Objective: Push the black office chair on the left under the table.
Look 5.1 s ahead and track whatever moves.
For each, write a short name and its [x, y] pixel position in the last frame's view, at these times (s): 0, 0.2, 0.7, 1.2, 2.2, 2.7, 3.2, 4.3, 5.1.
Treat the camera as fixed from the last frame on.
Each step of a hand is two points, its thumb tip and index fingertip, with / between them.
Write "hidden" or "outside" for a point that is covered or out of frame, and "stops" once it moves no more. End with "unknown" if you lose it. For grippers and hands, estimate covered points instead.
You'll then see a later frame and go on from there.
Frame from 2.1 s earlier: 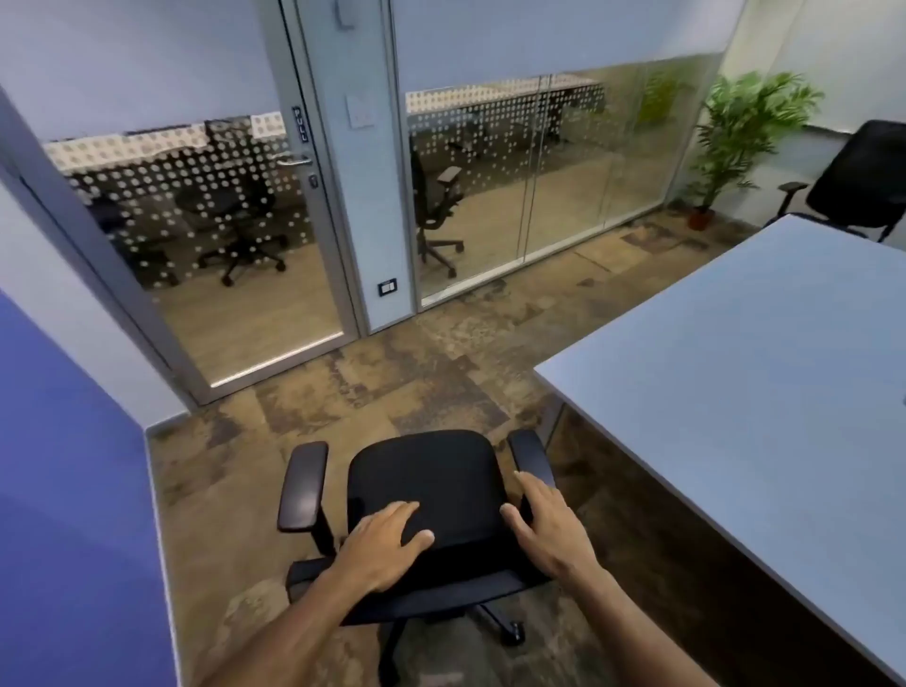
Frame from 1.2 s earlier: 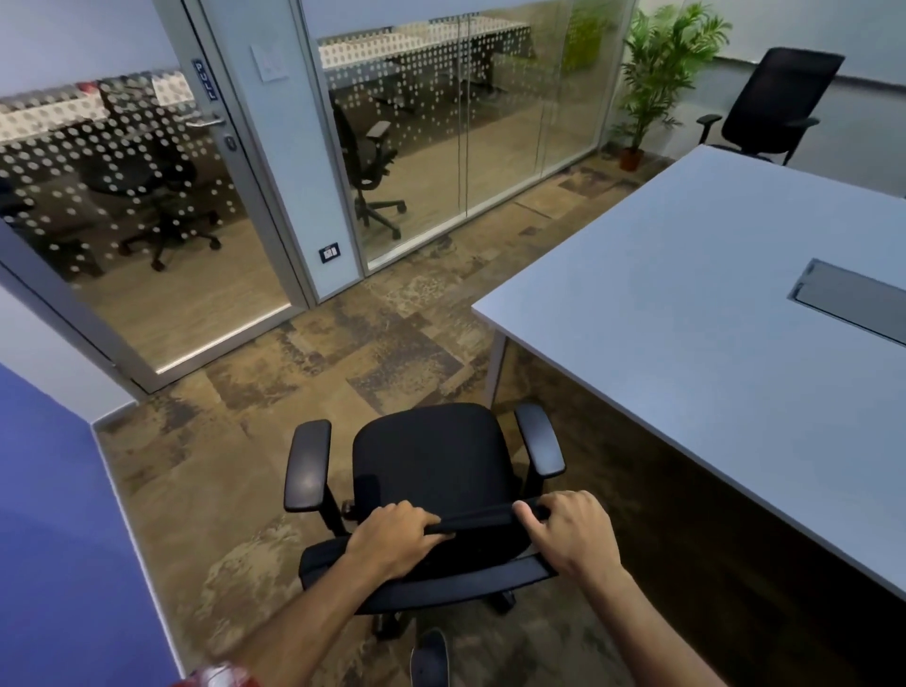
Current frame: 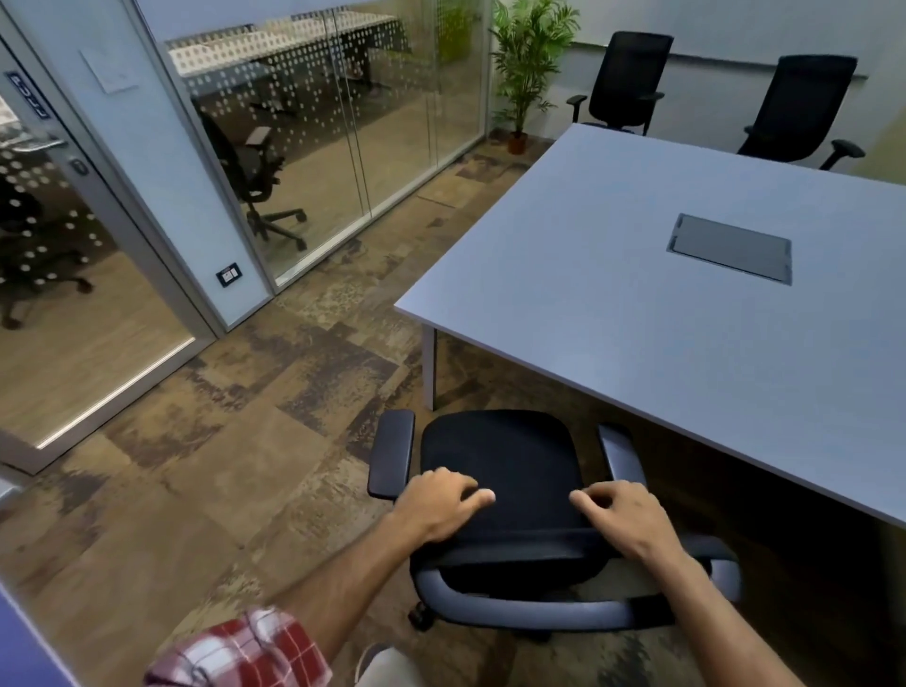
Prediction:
black office chair: [517, 535] [525, 548] [525, 548] [510, 531] [507, 535] [507, 535] [507, 529] [535, 425] [537, 402]
left hand: [496, 491]/[477, 492] [451, 441]/[442, 436] [414, 411]/[417, 402] [423, 416]/[424, 414] [450, 398]/[455, 390] [493, 505]/[496, 476] [466, 532]/[481, 521] [501, 344]/[510, 351] [528, 318]/[524, 315]
right hand: [574, 492]/[576, 503] [497, 454]/[499, 464] [432, 430]/[423, 432] [416, 440]/[397, 445] [503, 439]/[496, 455] [575, 506]/[572, 534] [579, 551]/[593, 539] [576, 355]/[596, 372] [595, 323]/[603, 337]

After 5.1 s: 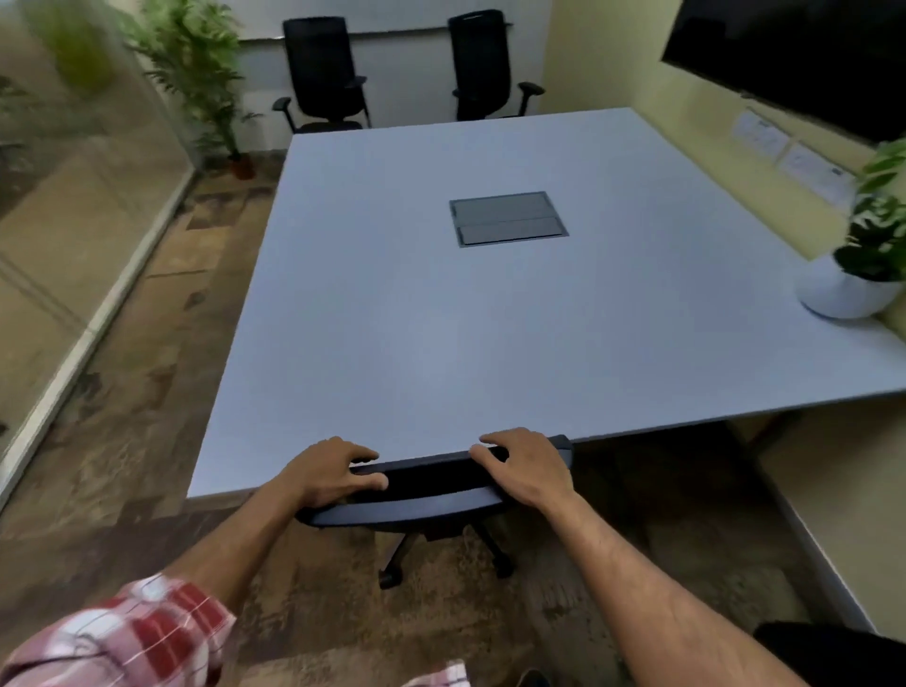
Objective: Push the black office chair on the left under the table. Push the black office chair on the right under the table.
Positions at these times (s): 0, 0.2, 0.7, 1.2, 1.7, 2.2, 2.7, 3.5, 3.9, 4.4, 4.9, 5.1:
black office chair: [439, 503] [464, 495] stops
black office chair: [835, 656] [835, 656] [835, 656] [835, 656] [835, 656] outside outside outside outside [864, 573] [874, 545] [860, 518]
left hand: [388, 476]/[376, 453] [442, 458]/[433, 429] [763, 645]/[730, 551] outside unknown
right hand: [473, 444]/[483, 437] [530, 460]/[536, 440] outside outside unknown

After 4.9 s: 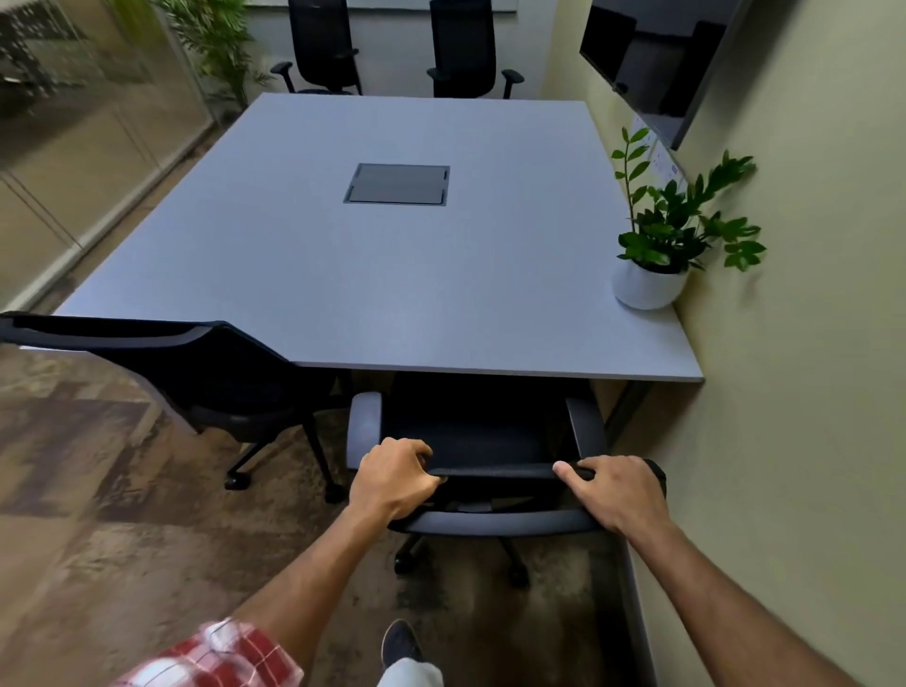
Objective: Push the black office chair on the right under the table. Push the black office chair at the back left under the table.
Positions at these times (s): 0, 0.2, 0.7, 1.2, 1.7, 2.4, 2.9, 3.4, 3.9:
black office chair: [495, 470] [490, 442] [503, 398] [524, 375] [533, 366] [502, 360] hidden hidden hidden
left hand: [441, 472]/[431, 454] [442, 435]/[433, 420] [460, 366]/[453, 353] [485, 349]/[477, 334] [494, 338]/[479, 324] [426, 274]/[410, 263] [139, 257]/[130, 245] outside outside
right hand: [556, 463]/[579, 463] [550, 425]/[573, 433] [551, 355]/[570, 366] [569, 336]/[583, 346] [573, 331]/[580, 346] [490, 302]/[495, 288] [215, 262]/[224, 245] outside outside

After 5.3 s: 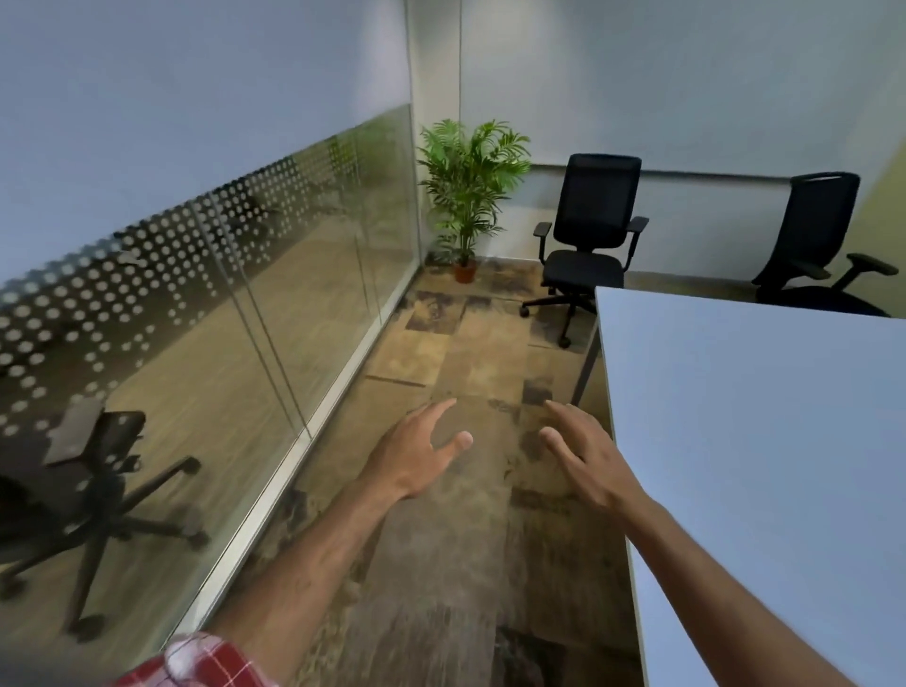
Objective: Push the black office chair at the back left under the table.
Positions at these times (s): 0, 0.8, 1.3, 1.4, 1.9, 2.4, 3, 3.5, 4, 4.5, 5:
left hand: [469, 432]/[454, 396] [522, 238]/[521, 232] [569, 187]/[567, 181] [576, 182]/[574, 178] [595, 171]/[596, 169] [616, 169]/[618, 169] [641, 193]/[641, 193] [644, 220]/[647, 216] [642, 222]/[648, 219] [638, 239]/[644, 235] [642, 223]/[645, 221]
right hand: [548, 427]/[546, 403] [553, 243]/[561, 236] [596, 179]/[600, 179] [602, 173]/[606, 174] [614, 165]/[620, 167] [630, 168]/[637, 169] [652, 201]/[655, 203] [644, 226]/[640, 226] [641, 234]/[638, 228] [637, 250]/[634, 246] [654, 230]/[655, 240]

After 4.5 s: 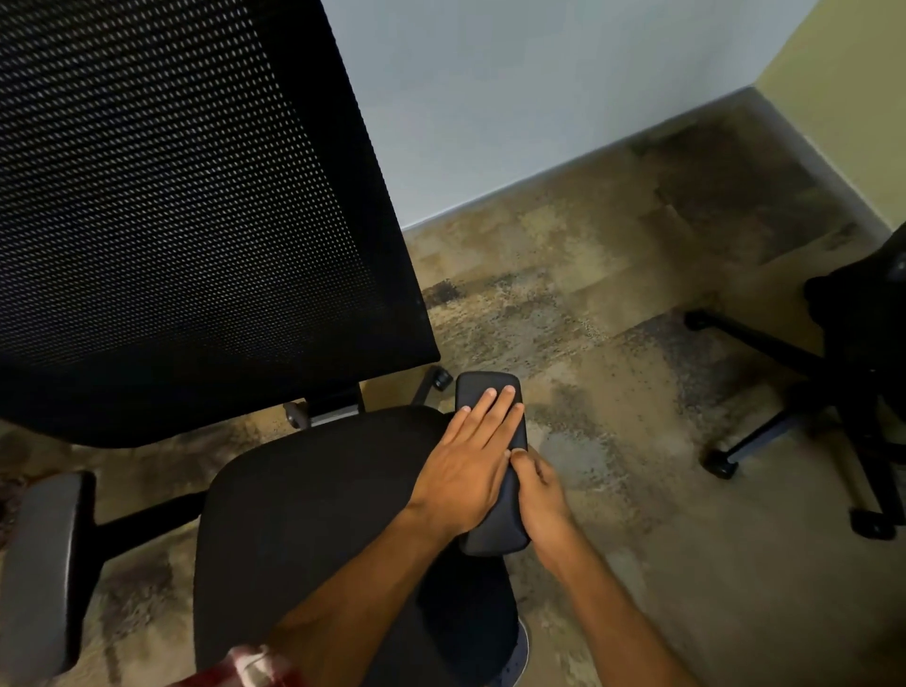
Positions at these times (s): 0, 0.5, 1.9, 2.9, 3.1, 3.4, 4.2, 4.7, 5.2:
black mesh-back office chair: [290, 439] [290, 439] [290, 439] [290, 439] [290, 439] [290, 439] [313, 406] [398, 386] [538, 417]
left hand: [503, 449]/[514, 402] [509, 443]/[501, 383] outside outside outside outside outside/[94, 0] outside outside
right hand: [510, 455]/[494, 458] [588, 487]/[590, 468] outside outside outside outside outside outside/[157, 59] [463, 92]/[385, 166]

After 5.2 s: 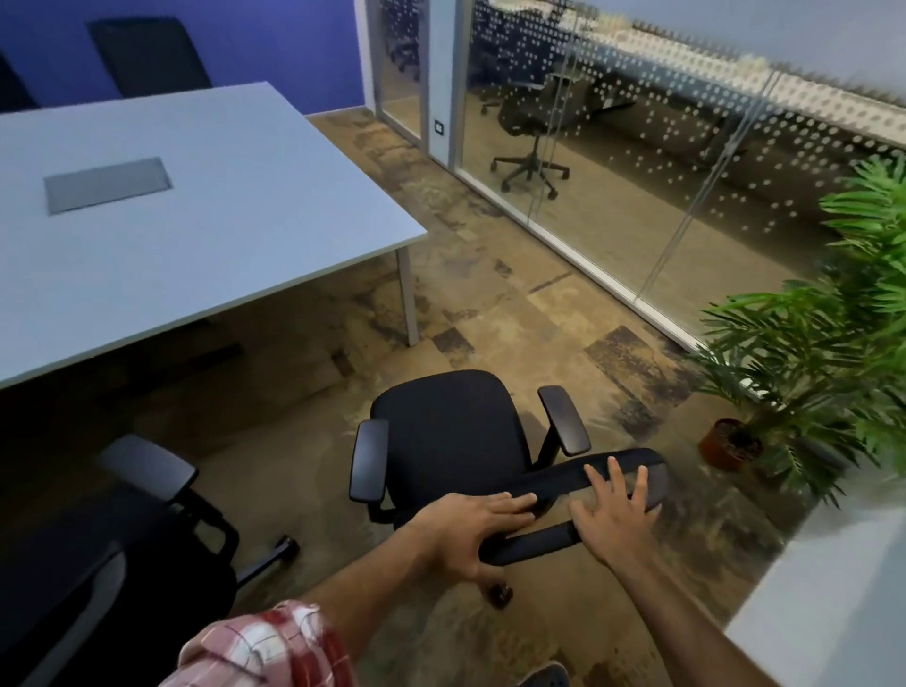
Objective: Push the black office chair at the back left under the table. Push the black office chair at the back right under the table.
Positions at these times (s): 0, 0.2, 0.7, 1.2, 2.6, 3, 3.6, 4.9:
black mesh-back office chair: [481, 475] [456, 456] [410, 417] [371, 366] [336, 288] [333, 289] [324, 293] [324, 293]
left hand: [508, 569]/[538, 507] [466, 538]/[477, 478] [408, 457]/[399, 408] [333, 344]/[335, 360] [266, 221]/[261, 242] [258, 218]/[263, 236] [235, 232]/[224, 229] outside
right hand: [575, 503]/[587, 470] [528, 463]/[541, 439] [468, 393]/[470, 387] [410, 324]/[417, 328] [327, 212]/[340, 220] [325, 211]/[338, 220] [270, 211]/[282, 198] outside/[28, 442]

